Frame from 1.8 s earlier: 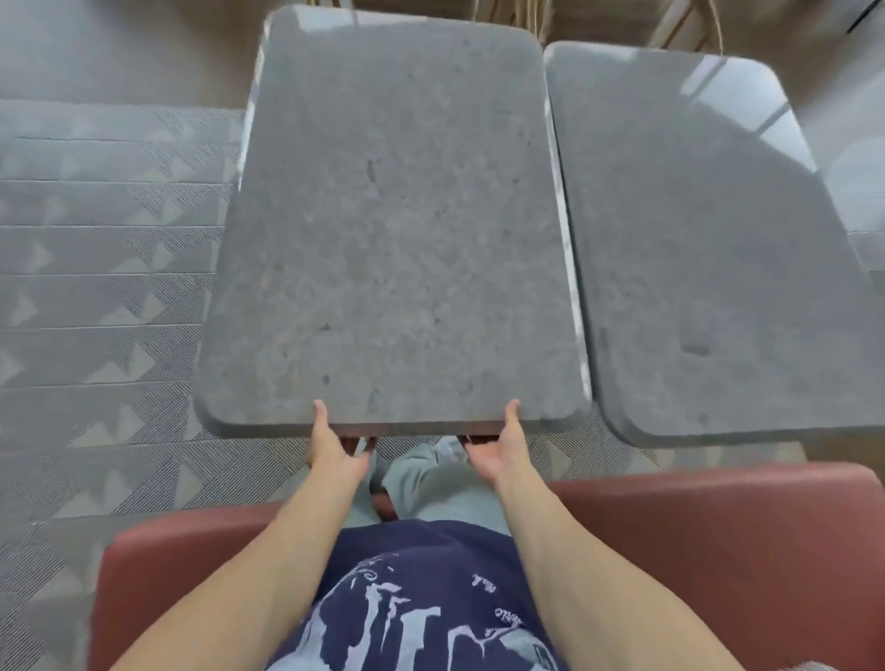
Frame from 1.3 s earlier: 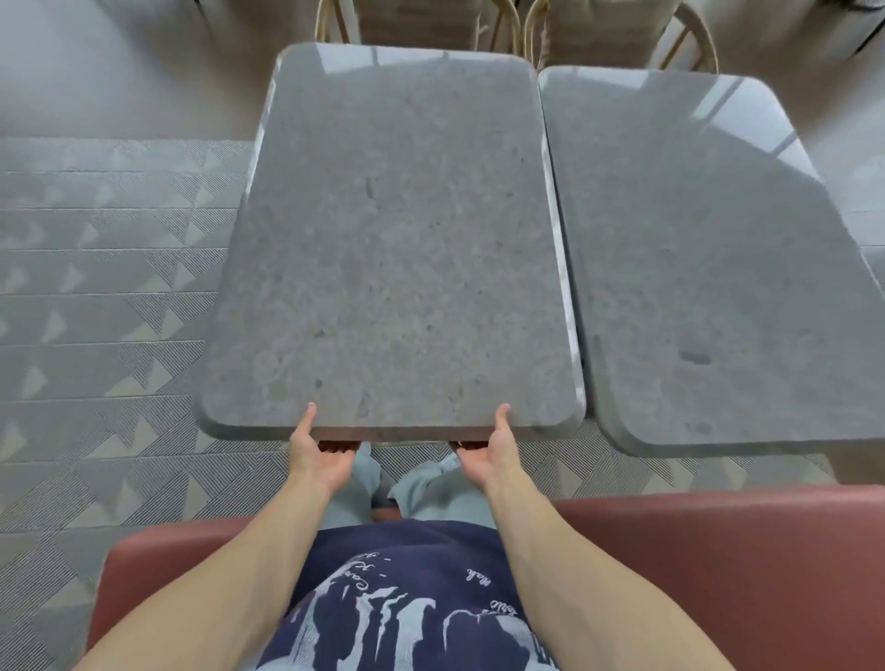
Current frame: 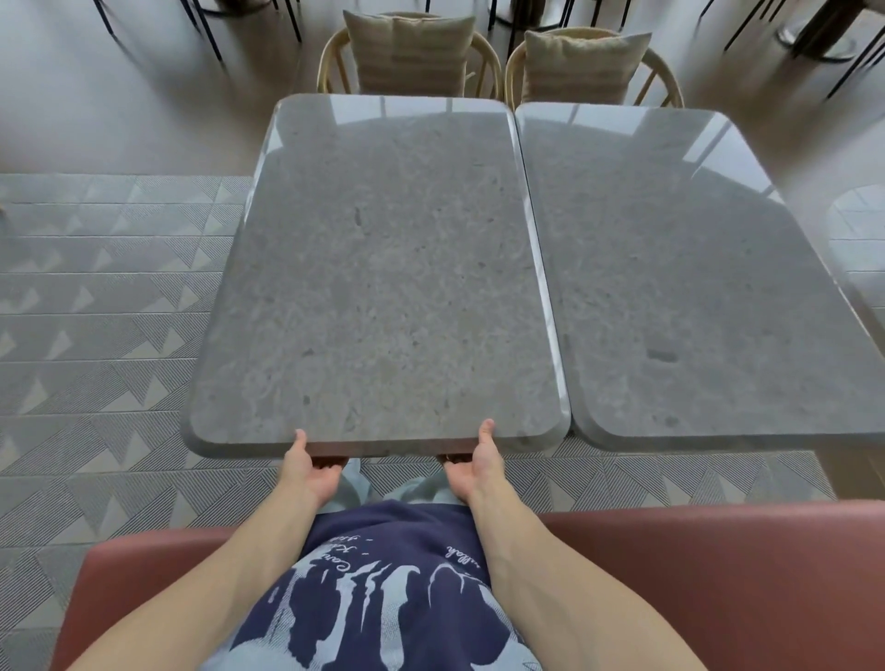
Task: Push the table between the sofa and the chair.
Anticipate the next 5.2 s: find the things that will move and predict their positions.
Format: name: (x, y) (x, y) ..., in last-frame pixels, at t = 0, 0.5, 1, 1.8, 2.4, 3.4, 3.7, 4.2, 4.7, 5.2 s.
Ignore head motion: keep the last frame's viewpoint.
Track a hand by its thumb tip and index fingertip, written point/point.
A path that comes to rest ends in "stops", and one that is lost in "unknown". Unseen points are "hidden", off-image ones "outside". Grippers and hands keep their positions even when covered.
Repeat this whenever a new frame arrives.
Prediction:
gray marble-top table: (387, 260) (384, 263) (405, 240) (405, 240) (405, 240) (405, 240) (405, 240) hidden hidden hidden
left hand: (308, 424)/(328, 432) (307, 428)/(325, 434) (294, 292)/(302, 292) (31, 159)/(49, 166) outside outside outside outside outside outside
right hand: (480, 415)/(461, 426) (479, 417)/(457, 434) (369, 311)/(358, 320) (154, 140)/(140, 143) outside outside outside outside outside outside

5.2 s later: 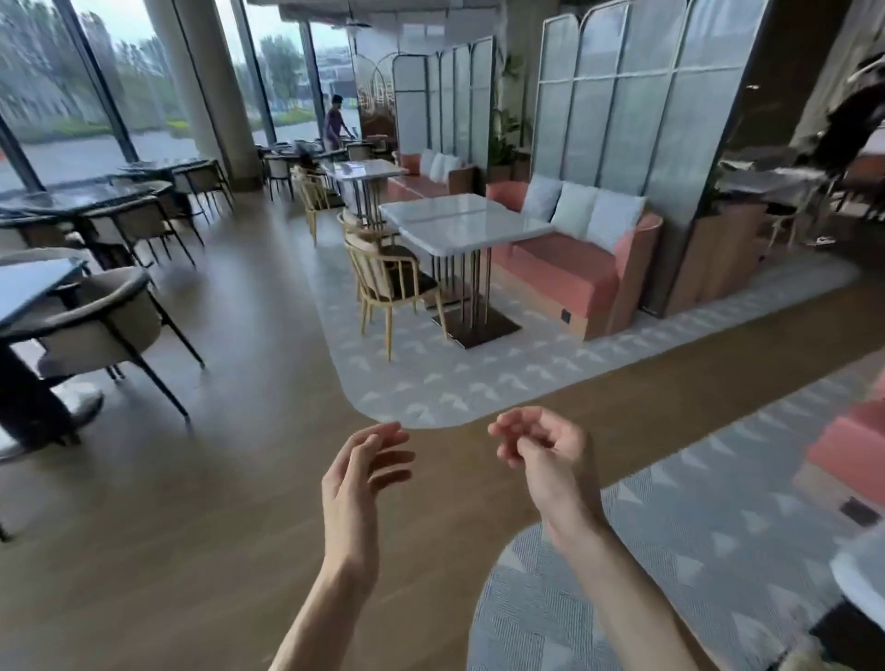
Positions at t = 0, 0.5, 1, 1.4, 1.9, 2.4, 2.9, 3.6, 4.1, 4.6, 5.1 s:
left hand: (372, 439)/(402, 428) (407, 253)/(421, 250) (447, 189)/(456, 188) (446, 180)/(451, 180) (441, 194)/(443, 192) (446, 234)/(440, 235) (447, 244)/(440, 244) (445, 244)/(440, 246) (445, 244)/(439, 245) (443, 241)/(437, 243) (438, 240)/(435, 241)
right hand: (520, 447)/(497, 427) (468, 261)/(457, 253) (485, 198)/(479, 192) (476, 182)/(470, 177) (466, 190)/(463, 190) (460, 232)/(461, 233) (460, 245)/(461, 242) (461, 244)/(460, 242) (460, 244)/(459, 242) stops

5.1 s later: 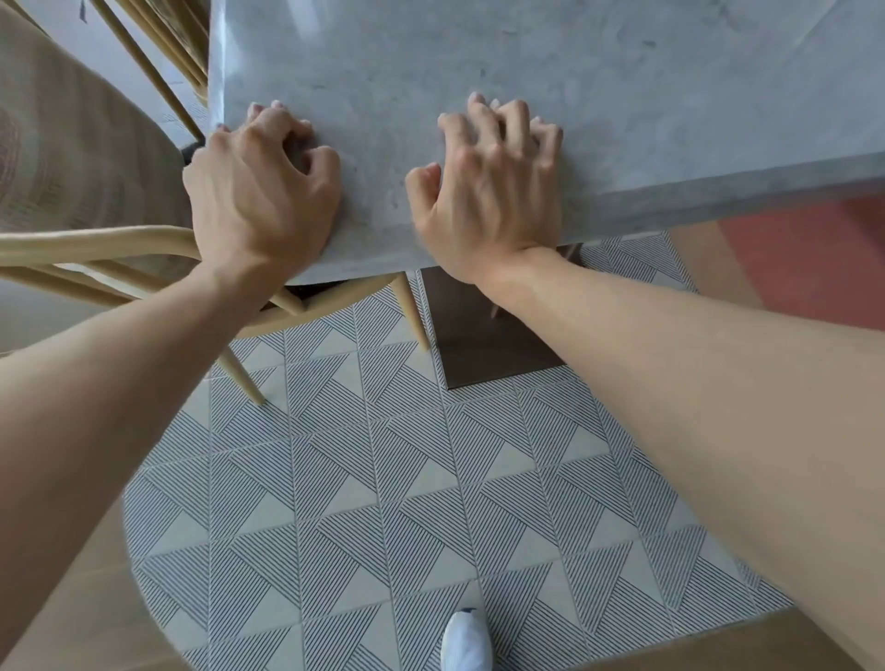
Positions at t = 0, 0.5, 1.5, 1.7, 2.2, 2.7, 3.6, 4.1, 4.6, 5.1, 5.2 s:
gray marble-top table: (581, 69) (598, 59) (571, 84) (571, 84) (571, 84) (571, 84) (571, 84) (571, 84) (571, 84) (591, 98) (595, 97)

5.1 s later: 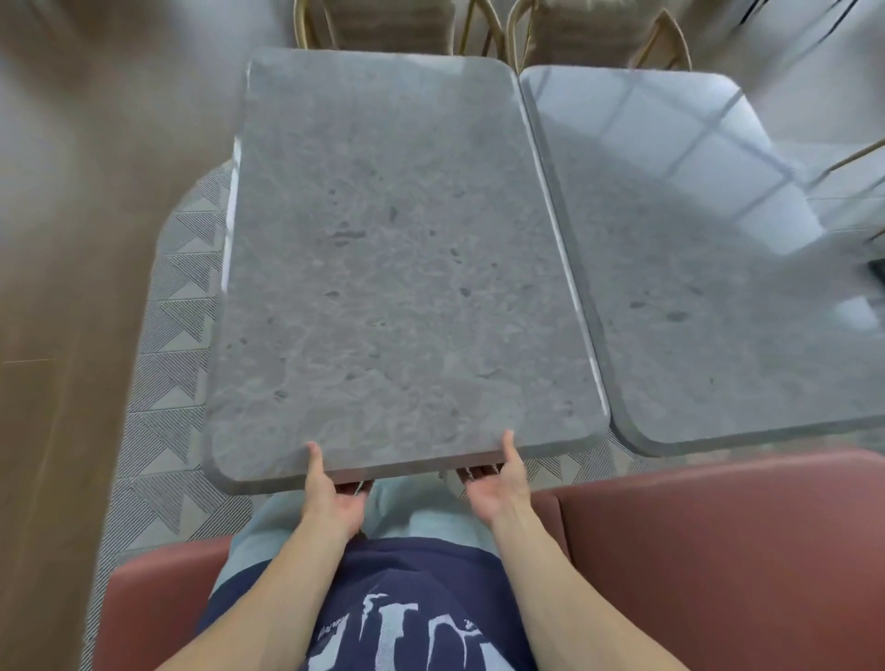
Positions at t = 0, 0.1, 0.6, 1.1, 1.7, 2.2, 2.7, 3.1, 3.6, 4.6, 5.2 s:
left hand: (319, 433)/(348, 445) (318, 436)/(350, 443) (321, 445)/(345, 447) (316, 457)/(342, 456) (309, 467)/(335, 461) (321, 476)/(339, 483) (345, 263)/(359, 269) (22, 156)/(46, 162) outside outside outside
right hand: (501, 427)/(477, 432) (500, 427)/(473, 432) (493, 434)/(476, 442) (494, 445)/(482, 453) (501, 447)/(478, 449) (503, 446)/(488, 463) (435, 319)/(416, 324) (170, 214)/(143, 211) outside outside outside

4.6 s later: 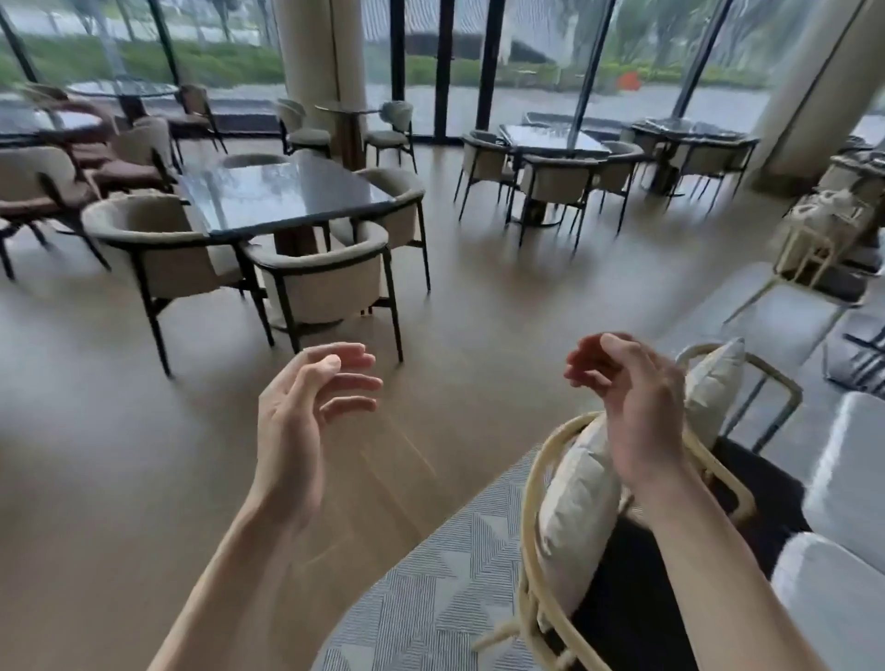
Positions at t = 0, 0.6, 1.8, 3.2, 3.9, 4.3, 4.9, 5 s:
left hand: (334, 359)/(368, 349) (483, 199)/(498, 202) (719, 130)/(727, 134) outside outside outside stops
right hand: (606, 337)/(578, 344) (611, 217)/(595, 211) (778, 139)/(765, 137) outside outside outside stops

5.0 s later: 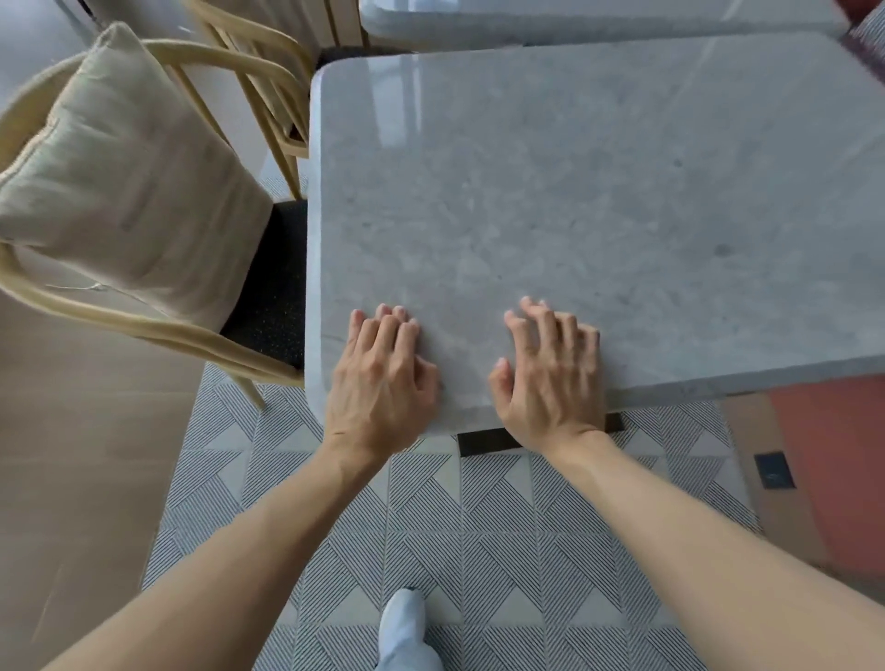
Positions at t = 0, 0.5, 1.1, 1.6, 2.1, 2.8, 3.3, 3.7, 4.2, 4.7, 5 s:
gray marble-top table: (608, 210) (593, 194) (582, 180) (579, 171) (590, 184) (584, 193) stops
left hand: (412, 360)/(404, 334) (384, 323)/(382, 302) (359, 290)/(363, 269) (350, 278)/(355, 258) (347, 279)/(355, 254) (650, 119)/(642, 97) unknown
right hand: (506, 360)/(516, 321) (476, 331)/(493, 299) (449, 305)/(469, 278) (438, 295)/(459, 269) (441, 297)/(460, 271) outside unknown

